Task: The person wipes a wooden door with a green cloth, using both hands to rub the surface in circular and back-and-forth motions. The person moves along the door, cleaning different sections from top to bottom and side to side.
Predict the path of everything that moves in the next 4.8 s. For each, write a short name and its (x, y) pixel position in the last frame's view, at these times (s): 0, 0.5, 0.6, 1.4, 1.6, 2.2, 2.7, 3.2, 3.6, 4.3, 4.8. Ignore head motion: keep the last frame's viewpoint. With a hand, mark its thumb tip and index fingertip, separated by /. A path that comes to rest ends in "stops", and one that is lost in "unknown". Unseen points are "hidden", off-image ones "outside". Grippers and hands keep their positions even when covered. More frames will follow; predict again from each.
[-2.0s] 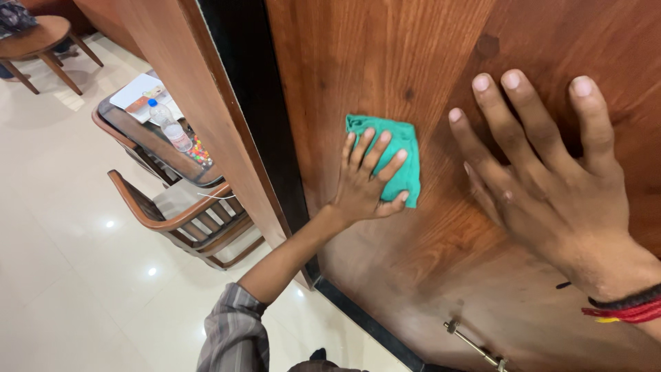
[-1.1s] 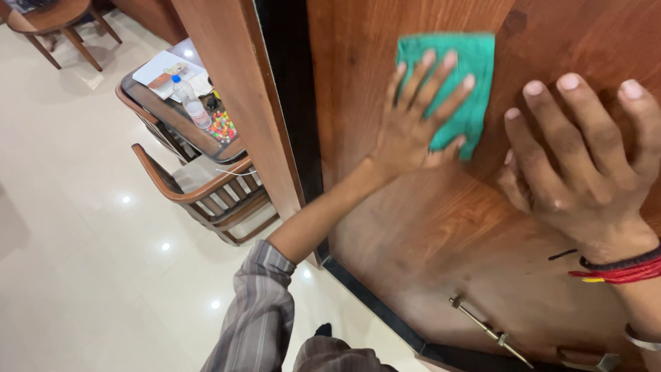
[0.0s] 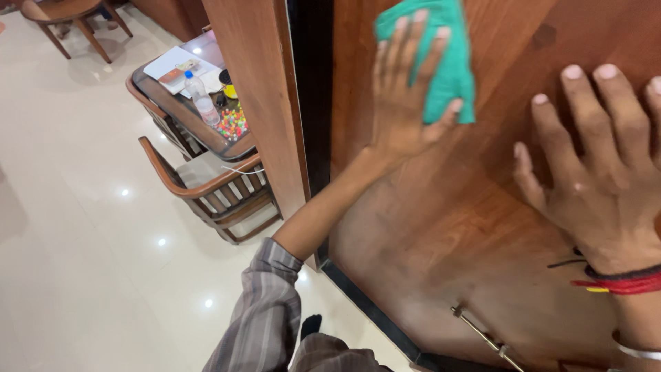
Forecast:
green cloth: (432, 54) (456, 151) (481, 125) (421, 17) (381, 27) (512, 121) (411, 155) (416, 52) (561, 166) (496, 170) (469, 129)
left hand: (462, 101)/(442, 39) (464, 192)/(479, 156) (483, 171)/(505, 129) (445, 64)/outside (413, 68)/(389, 7) (508, 169)/(533, 125) (437, 185)/(430, 143) (460, 95)/(427, 35) (548, 212)/(584, 177) (514, 214)/(529, 174) (503, 175)/(493, 121)
right hand: (526, 149)/(546, 101) (563, 150)/(565, 117) (561, 152)/(563, 119) (558, 165)/(565, 139) (556, 169)/(564, 141) (619, 208)/(652, 177) (578, 183)/(623, 142) (651, 221)/outside (657, 239)/outside (622, 240)/outside (627, 242)/outside

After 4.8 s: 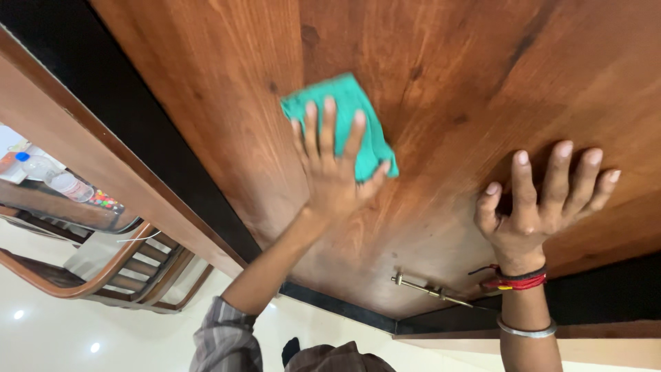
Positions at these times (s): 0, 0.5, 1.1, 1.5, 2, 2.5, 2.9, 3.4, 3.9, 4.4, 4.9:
green cloth: (343, 126) (390, 55) (426, 133) (448, 78) (603, 177) outside outside outside outside outside outside
left hand: (388, 160)/(360, 114) (441, 101)/(417, 35) (447, 169)/(459, 133) (481, 122)/(496, 66) (574, 218)/(650, 192) outside outside outside outside outside outside
right hand: (497, 188)/(518, 147) (548, 190)/(577, 154) (533, 185)/(563, 143) (554, 225)/(556, 193) outside outside outside outside outside outside (647, 315)/outside

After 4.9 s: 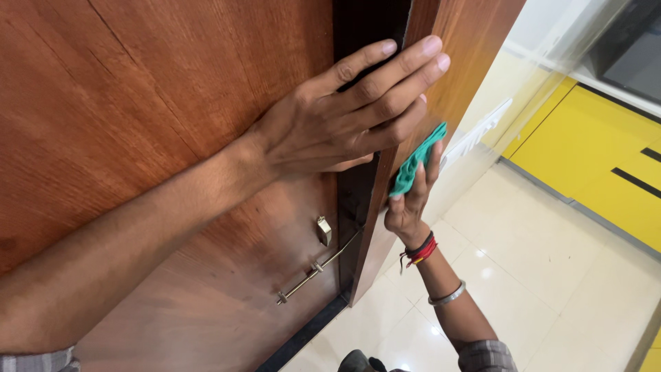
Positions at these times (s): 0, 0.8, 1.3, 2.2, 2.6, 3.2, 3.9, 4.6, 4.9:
green cloth: (417, 160) (465, 89) (460, 89) (464, 60) (447, 107) (464, 48) (475, 48) (435, 105) (432, 75)
left hand: (385, 125)/(402, 97) (386, 123)/(395, 106) (386, 122)/(395, 106) (385, 133)/(394, 109) (384, 136)/(392, 111) (386, 137)/(403, 110) (383, 142)/(401, 99) (385, 124)/(421, 88) (385, 127)/(433, 92)
right hand: (396, 190)/(420, 155) (442, 130)/(471, 79) (435, 133)/(464, 80) (433, 121)/(465, 57) (419, 156)/(442, 103) (444, 98)/(483, 34) (456, 96)/(498, 26) (391, 147)/(423, 103) (400, 119)/(451, 65)

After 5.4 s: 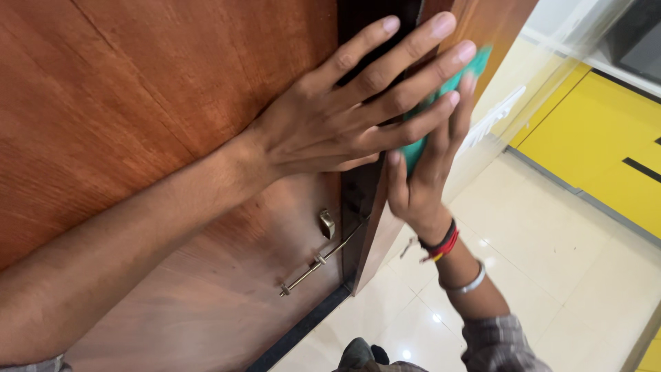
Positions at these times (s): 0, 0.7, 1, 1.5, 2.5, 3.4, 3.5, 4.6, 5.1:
green cloth: (444, 103) (429, 149) (508, 19) (416, 178) (416, 172) (439, 122) (432, 132) (447, 156) (487, 67)
left hand: (391, 125)/(431, 92) (395, 133)/(414, 92) (396, 132)/(425, 81) (403, 139)/(425, 89) (413, 133)/(428, 103) (401, 147)/(445, 100) (403, 147)/(450, 96) (403, 154)/(442, 99) (407, 150)/(444, 98)
right hand: (395, 148)/(444, 106) (401, 185)/(433, 142) (473, 75)/(522, 2) (398, 201)/(423, 163) (396, 193)/(424, 156) (400, 156)/(445, 105) (397, 160)/(439, 114) (417, 180)/(450, 139) (451, 117)/(488, 58)

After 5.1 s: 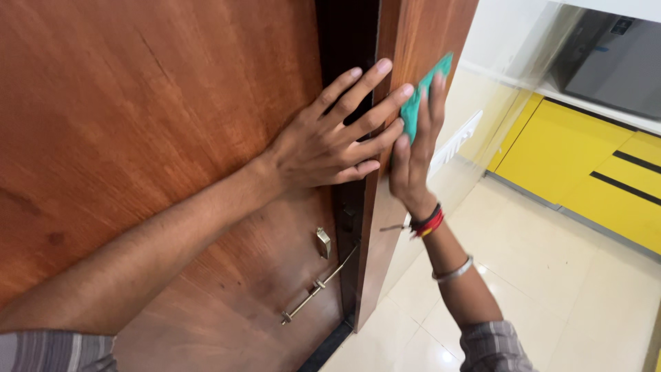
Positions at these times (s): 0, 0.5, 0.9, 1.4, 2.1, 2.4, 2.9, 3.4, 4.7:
green cloth: (423, 98) (428, 118) (394, 180) (410, 132) (401, 157) (394, 199) (386, 179) (408, 137) (435, 81)
left hand: (376, 164)/(395, 121) (379, 166)/(391, 122) (370, 166)/(386, 122) (377, 164)/(392, 117) (372, 168)/(389, 120) (372, 173)/(388, 123) (376, 174)/(386, 126) (373, 168)/(387, 123) (369, 169)/(391, 107)
right hand: (405, 136)/(423, 92) (431, 133)/(446, 89) (386, 200)/(393, 167) (398, 157)/(417, 120) (392, 175)/(414, 140) (390, 208)/(410, 181) (377, 203)/(393, 168) (398, 156)/(417, 119) (422, 112)/(447, 69)

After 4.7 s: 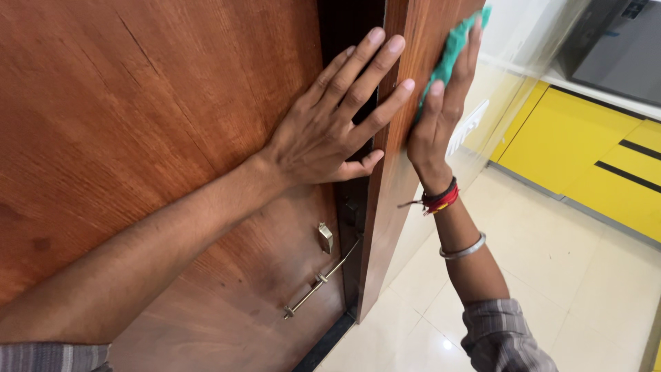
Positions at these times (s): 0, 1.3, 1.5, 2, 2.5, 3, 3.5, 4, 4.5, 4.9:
green cloth: (452, 57) (438, 110) (454, 57) (450, 91) (429, 125) (447, 38) (460, 72) (283, 157) (249, 173) (265, 177)
left hand: (380, 153)/(406, 84) (387, 146)/(407, 90) (381, 145)/(406, 91) (397, 143)/(413, 84) (405, 141)/(424, 87) (393, 142)/(416, 95) (240, 124)/(237, 47) (176, 180)/(154, 89) (185, 188)/(154, 96) (198, 190)/(161, 107)
right hand: (438, 91)/(466, 44) (422, 139)/(440, 98) (434, 99)/(459, 43) (436, 118)/(452, 75) (406, 155)/(412, 117) (417, 90)/(427, 33) (425, 110)/(441, 57) (257, 188)/(247, 152) (224, 215)/(209, 175) (245, 215)/(234, 180)

